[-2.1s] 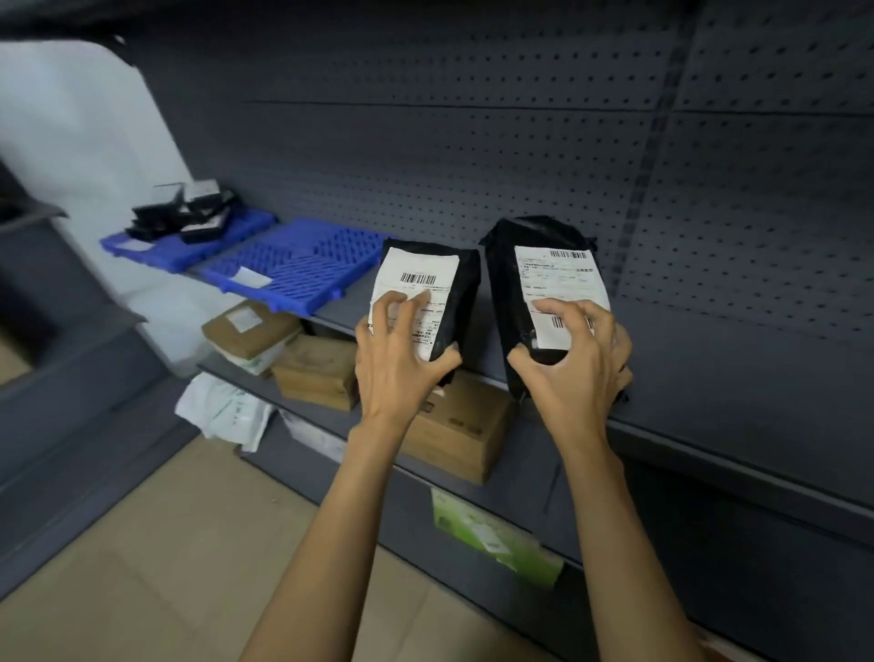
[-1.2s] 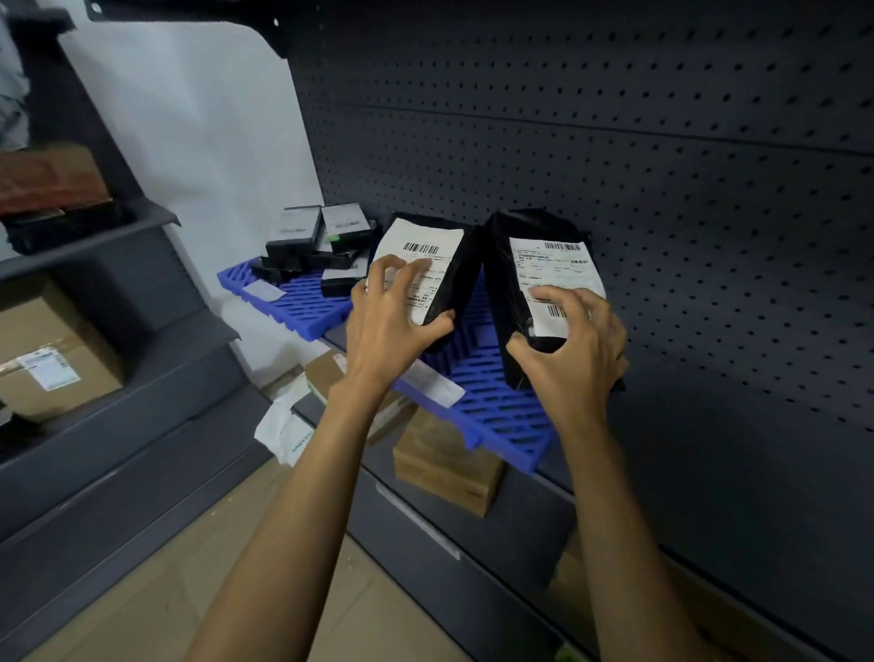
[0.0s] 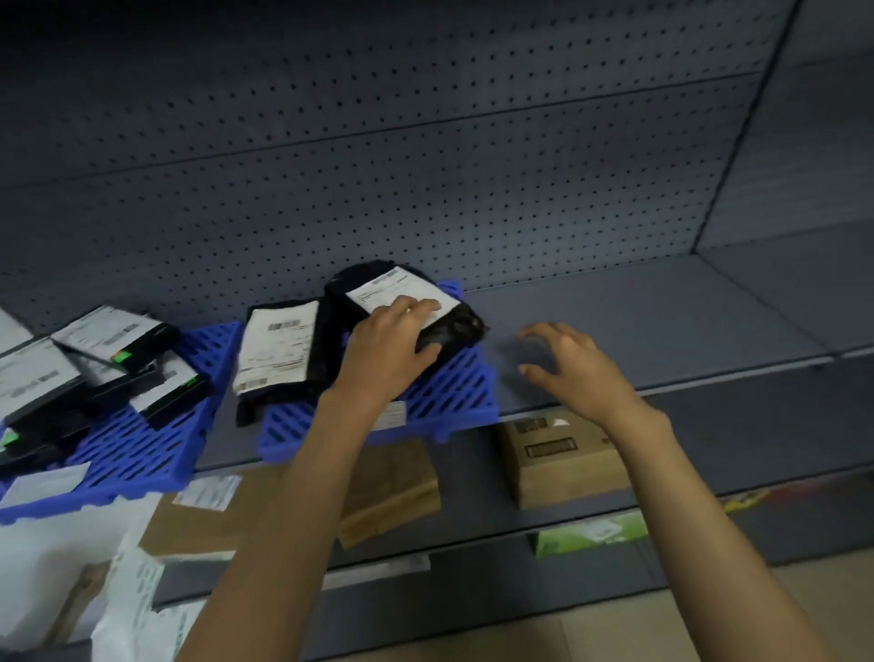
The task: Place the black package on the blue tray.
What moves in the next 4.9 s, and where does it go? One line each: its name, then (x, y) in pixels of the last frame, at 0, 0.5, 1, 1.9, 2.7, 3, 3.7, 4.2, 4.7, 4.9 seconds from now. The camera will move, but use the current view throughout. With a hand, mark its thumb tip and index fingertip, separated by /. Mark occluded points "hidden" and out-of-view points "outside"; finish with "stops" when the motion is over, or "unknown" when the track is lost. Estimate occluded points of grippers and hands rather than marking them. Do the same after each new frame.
black package with white label: (406, 311) (442, 326) stops
black package with white label: hidden outside outside outside outside outside outside outside (428, 356) (358, 317)
black package with white label: hidden outside outside outside outside outside outside outside (501, 264) (445, 247)
left hand: (439, 340)/(436, 299) outside outside outside outside outside outside outside (488, 380)/(362, 392) (405, 345)/(294, 336)
right hand: (522, 365)/(520, 334) outside outside outside outside outside outside (852, 407)/(805, 319) (493, 332)/(476, 261) (441, 311)/(429, 249)

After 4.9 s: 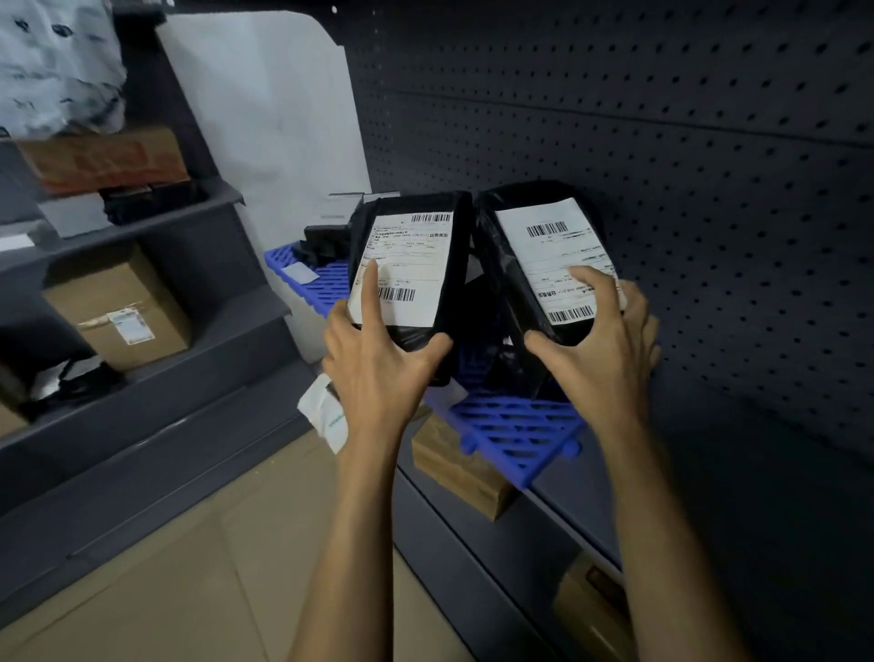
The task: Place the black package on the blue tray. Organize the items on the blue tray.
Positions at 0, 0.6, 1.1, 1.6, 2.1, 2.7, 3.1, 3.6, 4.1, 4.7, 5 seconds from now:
black package with white label: (410, 277) (440, 237) (426, 243) (457, 297) stops
black package with white label: (549, 270) (565, 250) (563, 269) (569, 285) stops
left hand: (448, 332)/(373, 262) (471, 274)/(472, 252) (465, 316)/(482, 279) outside unknown
right hand: (530, 336)/(572, 271) (526, 294)/(567, 247) (557, 328)/(576, 301) unknown

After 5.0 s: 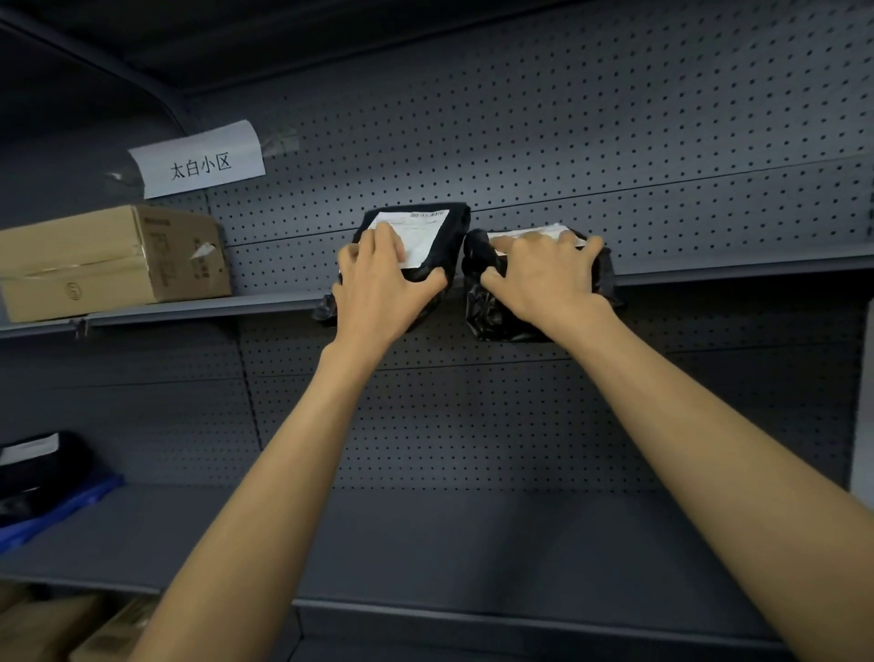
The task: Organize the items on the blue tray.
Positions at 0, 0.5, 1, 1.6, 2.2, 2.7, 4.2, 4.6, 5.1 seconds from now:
black package with white label: (403, 259) (380, 308) (116, 445) outside outside outside outside outside outside
black package with white label: (537, 284) (530, 289) (249, 414) outside outside outside outside stops
left hand: (443, 269)/(400, 262) (423, 386)/(394, 310) (142, 535)/(101, 466) outside outside outside outside outside outside
right hand: (487, 268)/(500, 243) (507, 365)/(526, 274) (248, 481)/(252, 395) outside outside outside outside outside outside

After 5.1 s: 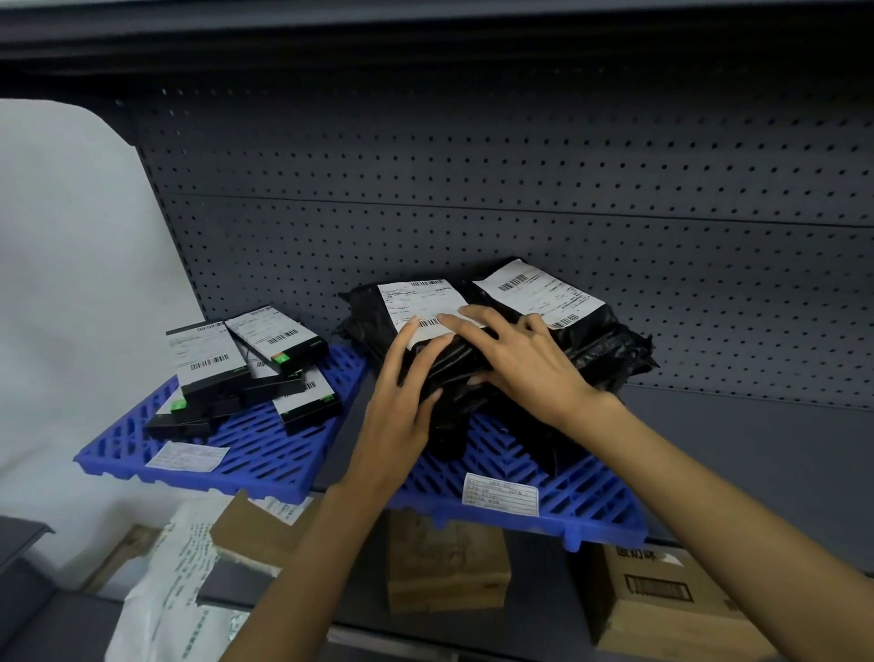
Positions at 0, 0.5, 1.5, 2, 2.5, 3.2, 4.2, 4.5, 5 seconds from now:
black package with white label: (444, 437) (413, 432) (443, 432) stops
black package with white label: (560, 440) (560, 440) (560, 440) (560, 440) (560, 440) (560, 440) (605, 444) (609, 446) (613, 449)
black package with white label: (444, 399) (404, 404) (441, 403) (452, 398) stops
black package with white label: (601, 375) (601, 375) (601, 375) (601, 375) (615, 397) (651, 396) (638, 414) (633, 414) (622, 419)
black package with white label: (417, 325) (395, 330) (441, 324) (449, 323) (435, 323) stops
black package with white label: (553, 308) (553, 308) (553, 308) (628, 317) (655, 316) (689, 324) (657, 332) (639, 332) (614, 334)
left hand: (440, 381)/(447, 333) (403, 404)/(371, 332) (451, 414)/(419, 324) (498, 361)/(472, 293) (629, 357)/(585, 316) (656, 408)/(626, 333) (571, 415)/(588, 342) (565, 455)/(585, 356) (541, 454)/(565, 351)
right hand: (475, 370)/(449, 310) (411, 403)/(400, 325) (473, 413)/(442, 322) (509, 340)/(507, 288) (616, 341)/(609, 307) (638, 362)/(623, 314) (609, 409)/(618, 328) (597, 448)/(617, 340) (583, 442)/(607, 341)

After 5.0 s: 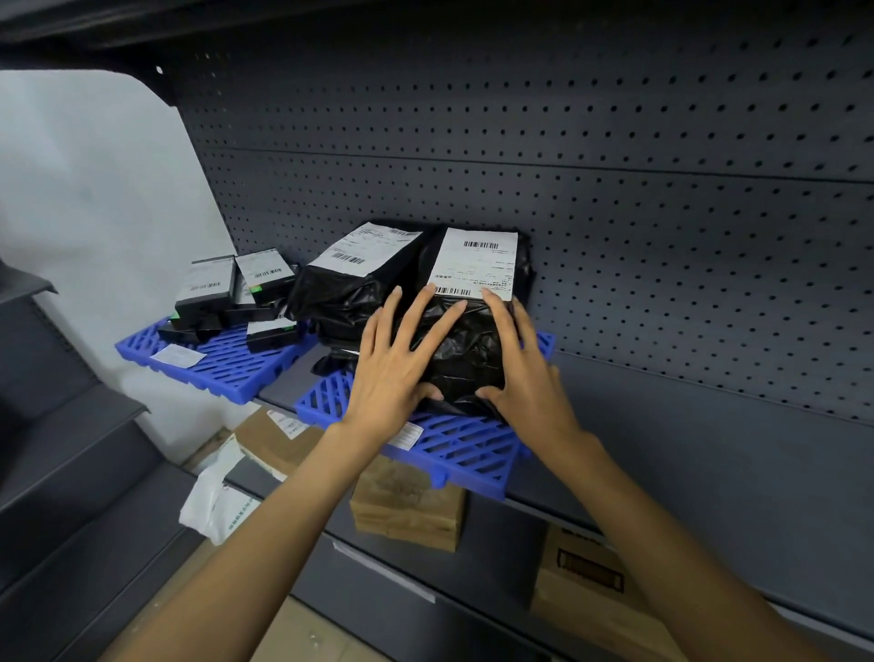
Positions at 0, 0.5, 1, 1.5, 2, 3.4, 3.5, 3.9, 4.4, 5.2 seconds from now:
black package with white label: (344, 359) (344, 359) (358, 361) (374, 365) (340, 352) stops
black package with white label: (464, 396) (396, 380) (396, 380) (396, 380) (396, 380) hidden hidden hidden hidden hidden
black package with white label: (344, 334) (344, 334) (357, 331) (373, 336) (323, 320) stops
black package with white label: (467, 366) (410, 348) (410, 348) (410, 348) (410, 348) hidden hidden hidden hidden hidden
black package with white label: (362, 268) (362, 268) (362, 266) (386, 267) (364, 260) stops
black package with white label: (474, 281) (485, 279) (497, 281) (518, 284) (539, 272) stops
small black box with label and green sticker: (206, 283) (206, 283) (206, 283) (206, 283) (206, 283) (191, 273) (188, 272) (199, 271) stops
small black box with label and green sticker: (265, 272) (265, 272) (265, 272) (265, 272) (265, 272) (245, 265) stops
left hand: (435, 399)/(451, 299) (420, 382)/(435, 291) (316, 290)/(315, 281) (354, 300)/(350, 281) (286, 322)/(285, 285) (184, 303)/(200, 279) (174, 300)/(192, 277) (182, 304)/(202, 280) (188, 308)/(189, 272) (176, 324)/(184, 283)
right hand: (478, 395)/(491, 293) (461, 385)/(470, 289) (463, 392)/(464, 293) (470, 385)/(478, 290) (297, 308)/(307, 259) (241, 307)/(241, 267) (237, 307)/(238, 267) (206, 309)/(210, 269) (232, 306)/(213, 278) (192, 329)/(196, 286)

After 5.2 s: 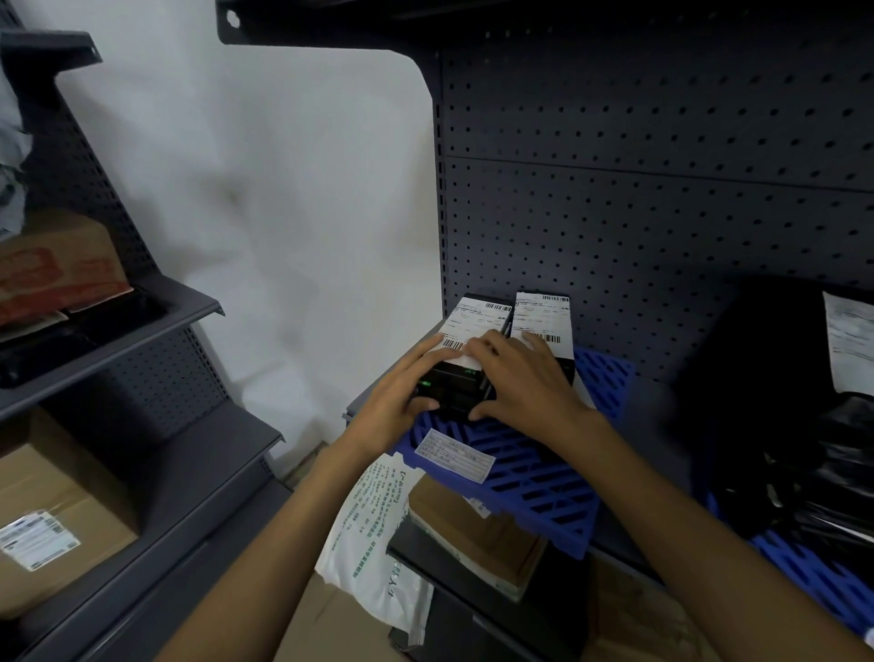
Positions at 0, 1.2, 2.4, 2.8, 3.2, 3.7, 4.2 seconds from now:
small black box with label and green sticker: (470, 333) (488, 315) stops
small black box with label and green sticker: (542, 328) (554, 328) (563, 341) (563, 355) (562, 337) (549, 331) (546, 328)
small black box with white label: hidden (551, 417) (554, 426) (557, 435) (550, 411) (531, 396) (530, 391)
small black box with label and green sticker: (451, 405) hidden (467, 373) (467, 373) (472, 376) stops
small black box with white label: hidden (546, 381) (557, 404) (558, 418) (551, 393) (534, 380) (532, 376)
left hand: (433, 401)/(454, 348) (529, 368)/(532, 329) (537, 400)/(551, 353) (535, 452)/(546, 377) (515, 412)/(533, 358) (489, 337)/(479, 307) (482, 337)/(477, 314)
right hand: (465, 415)/(467, 352) (532, 446)/(556, 340) (546, 438)/(587, 350) (577, 452)/(594, 360) (571, 418)/(590, 344) (552, 400)/(577, 336) (531, 395)/(575, 327)

